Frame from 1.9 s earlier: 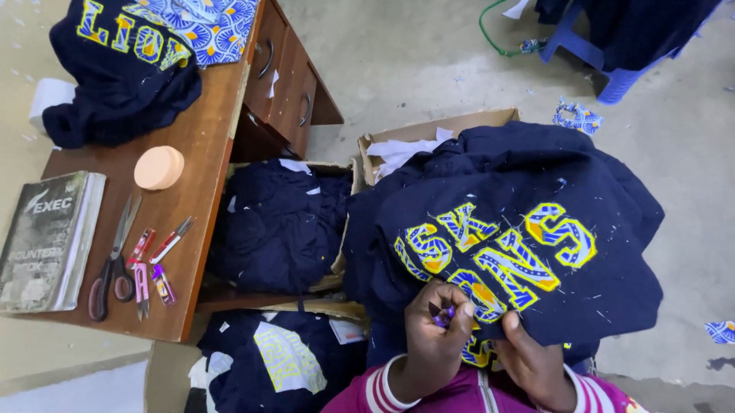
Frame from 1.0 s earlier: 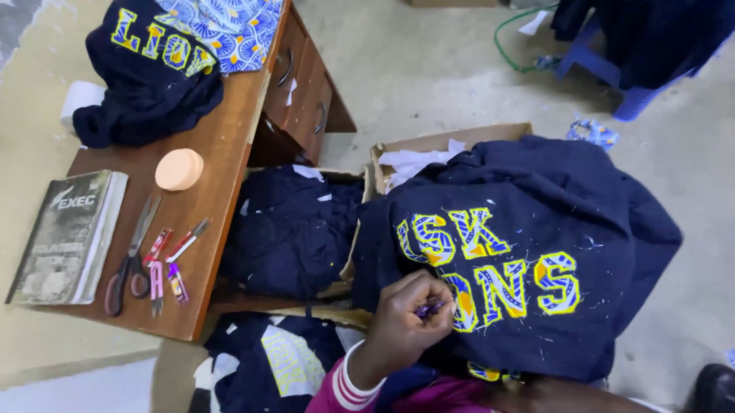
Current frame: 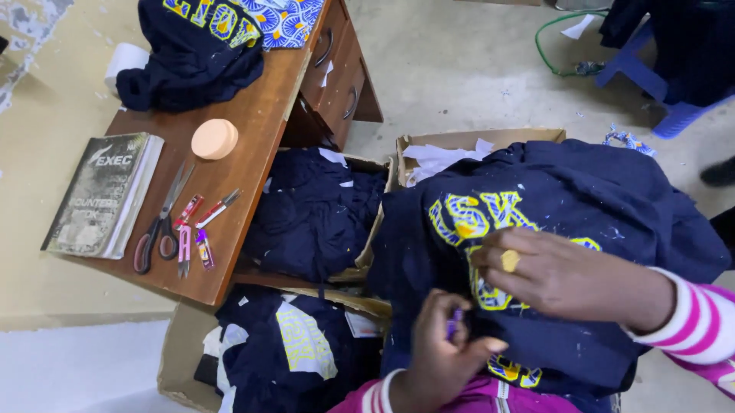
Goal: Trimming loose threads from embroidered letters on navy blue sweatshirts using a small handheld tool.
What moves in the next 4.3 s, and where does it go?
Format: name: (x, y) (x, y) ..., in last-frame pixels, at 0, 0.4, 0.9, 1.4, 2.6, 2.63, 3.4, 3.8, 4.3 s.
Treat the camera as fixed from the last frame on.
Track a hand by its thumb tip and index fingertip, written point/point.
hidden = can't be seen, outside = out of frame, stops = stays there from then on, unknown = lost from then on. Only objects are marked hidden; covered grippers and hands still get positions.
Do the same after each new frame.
navy sweatshirt with embroidered letters: (540, 235) (571, 224) (550, 244) (548, 243) (521, 247) (520, 248) (515, 244) (508, 238) (503, 239)
purple thread snips: (454, 324) (461, 297) (457, 350) (423, 318) (410, 306) (412, 305) (415, 315) (413, 308) (419, 312)
left hand: (501, 337)/(471, 308) (469, 296)/(483, 281) (473, 347)/(475, 336) (435, 322)/(420, 319) (415, 318)/(429, 292) (415, 318)/(429, 291) (420, 327)/(427, 288) (420, 320)/(414, 278) (428, 321)/(415, 280)
right hand: (497, 283)/(487, 281) (601, 290)/(594, 270) (502, 285)/(521, 307) (482, 290)/(483, 295) (450, 309)/(448, 304) (452, 308)/(451, 305) (449, 303)/(455, 307) (481, 284)/(479, 294) (444, 285)/(450, 295)

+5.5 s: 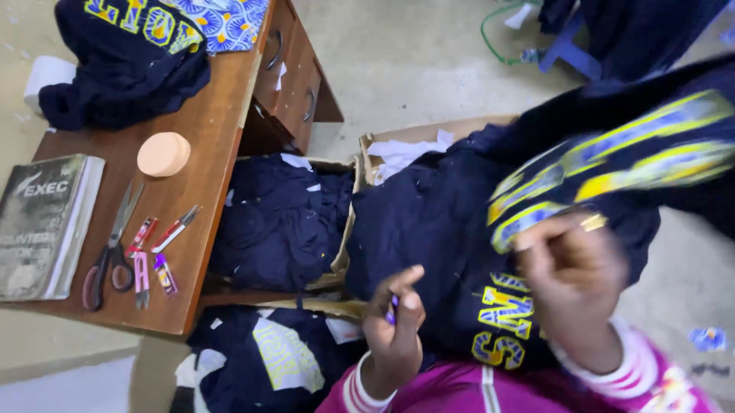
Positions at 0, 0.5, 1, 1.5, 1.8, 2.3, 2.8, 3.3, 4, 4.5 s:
navy sweatshirt with embroidered letters: (609, 161) (572, 200) (566, 205) (555, 202) (557, 201) (556, 196) (549, 194) (549, 194) (553, 195) (547, 197)
purple thread snips: (393, 306) (429, 251) (409, 253) (417, 238) (410, 234) (446, 294) (456, 273) stops
left hand: (413, 291)/(420, 271) (480, 263)/(457, 210) (425, 234)/(427, 235) (434, 224)/(436, 225) (429, 223)/(430, 217) (455, 292)/(435, 267) (459, 281)/(442, 267) (462, 277)/(447, 259) stops
right hand: (532, 230)/(533, 235) (470, 284)/(473, 290) (467, 291)/(471, 300) (448, 276)/(456, 289) (452, 273)/(461, 283) (469, 247)/(463, 256) stops

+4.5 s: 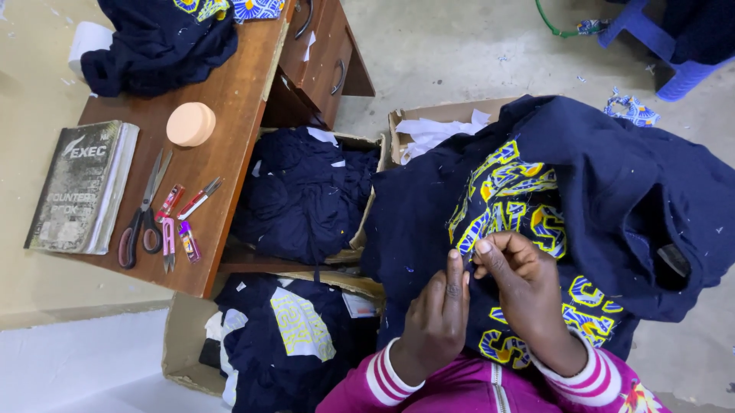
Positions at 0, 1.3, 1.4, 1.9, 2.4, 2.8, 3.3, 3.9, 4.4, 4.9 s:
navy sweatshirt with embroidered letters: (577, 197) (579, 197) (579, 198) (577, 200) (584, 208) (609, 248) (545, 240) (587, 270) (593, 268) (603, 275)
purple thread snips: (466, 266) hidden hidden (460, 263) (446, 284) (431, 328) (399, 296) (433, 280) (423, 293) (426, 285)
left hand: (468, 276)/(454, 255) (464, 274)/(456, 257) (463, 272)/(456, 256) (460, 273)/(450, 251) (483, 288)/(462, 275) (467, 349)/(452, 339) (425, 301)/(427, 296) (459, 288)/(428, 287) (455, 298)/(415, 304) (453, 286)/(421, 295)
right hand: (480, 244)/(477, 252) (479, 245)/(476, 252) (479, 246)/(476, 251) (476, 247)/(471, 253) (485, 263)/(479, 274) (493, 333)/(495, 334) (585, 277)/(577, 259) (641, 306)/(669, 324) (647, 299)/(649, 263) (723, 289)/(728, 247)

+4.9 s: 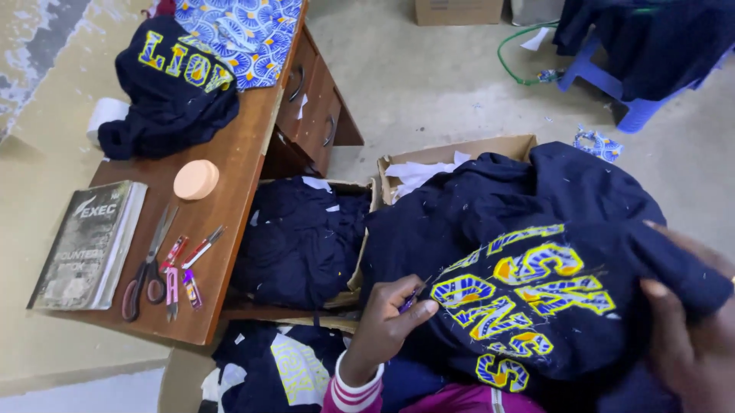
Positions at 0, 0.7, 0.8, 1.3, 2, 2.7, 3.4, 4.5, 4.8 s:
navy sweatshirt with embroidered letters: (557, 275) (555, 269) (553, 271) (550, 257) (562, 256) (558, 254) stops
purple thread snips: (411, 299) (415, 289) (416, 287) (423, 290) (435, 281) (480, 301) (469, 296) (471, 279) (471, 276)
left hand: (434, 298)/(409, 309) (439, 287)/(422, 299) (439, 286)/(423, 298) (448, 284)/(431, 299) (453, 274)/(444, 250) (483, 289)/(495, 257) (476, 294)/(470, 277) (479, 288)/(480, 272) (476, 284)/(480, 271)
right hand: (652, 277)/(651, 242) (639, 307)/(615, 274) (629, 317)/(597, 272) (564, 310)/(548, 278) (549, 282)/(522, 261) (525, 289)/(511, 258) (535, 290)/(526, 263) (534, 295)/(525, 269) (532, 287)/(524, 260)

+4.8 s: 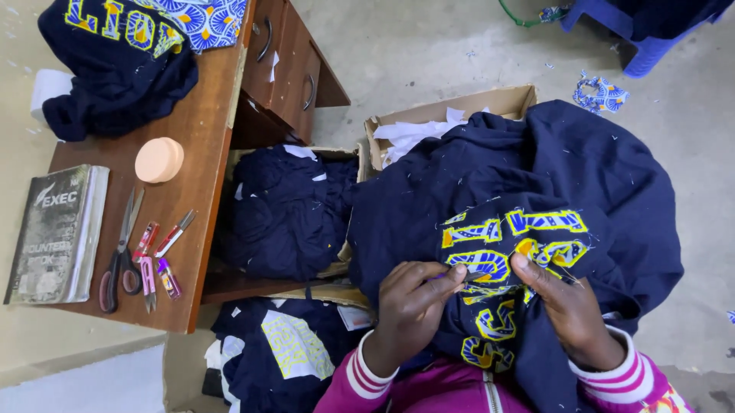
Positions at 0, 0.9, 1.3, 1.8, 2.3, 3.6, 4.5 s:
left hand: (459, 281)/(464, 270) (464, 282)/(464, 271) (464, 286)/(463, 273) (462, 285)/(463, 273) (459, 282)/(465, 272) (446, 286)/(451, 280) (448, 286)/(457, 280)
right hand: (523, 278)/(515, 250) (528, 287)/(514, 263) (530, 286)/(514, 263) (527, 287)/(513, 265) (526, 287)/(512, 265) (542, 289)/(523, 271) (544, 291)/(521, 274)

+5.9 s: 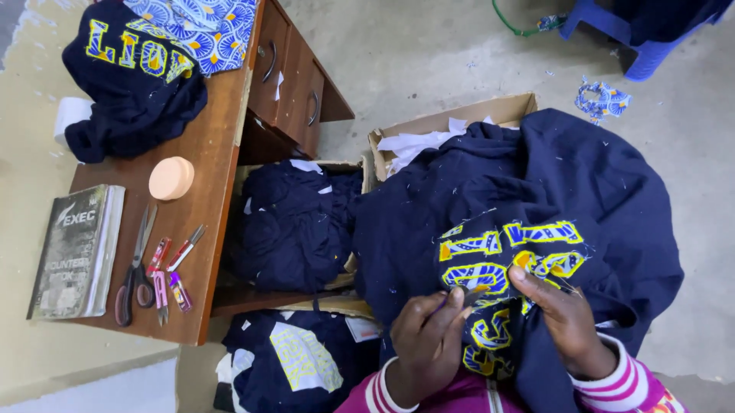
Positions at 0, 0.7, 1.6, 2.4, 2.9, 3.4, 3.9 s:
purple thread snips: (461, 298) (467, 298) (433, 292) (447, 291) (446, 292) (446, 290) (455, 294)
left hand: (465, 309)/(459, 294) (475, 308)/(471, 294) (450, 294)/(447, 281) (446, 298)/(461, 289) (449, 296)/(462, 287) (450, 295)/(451, 289) (448, 301)/(465, 293)

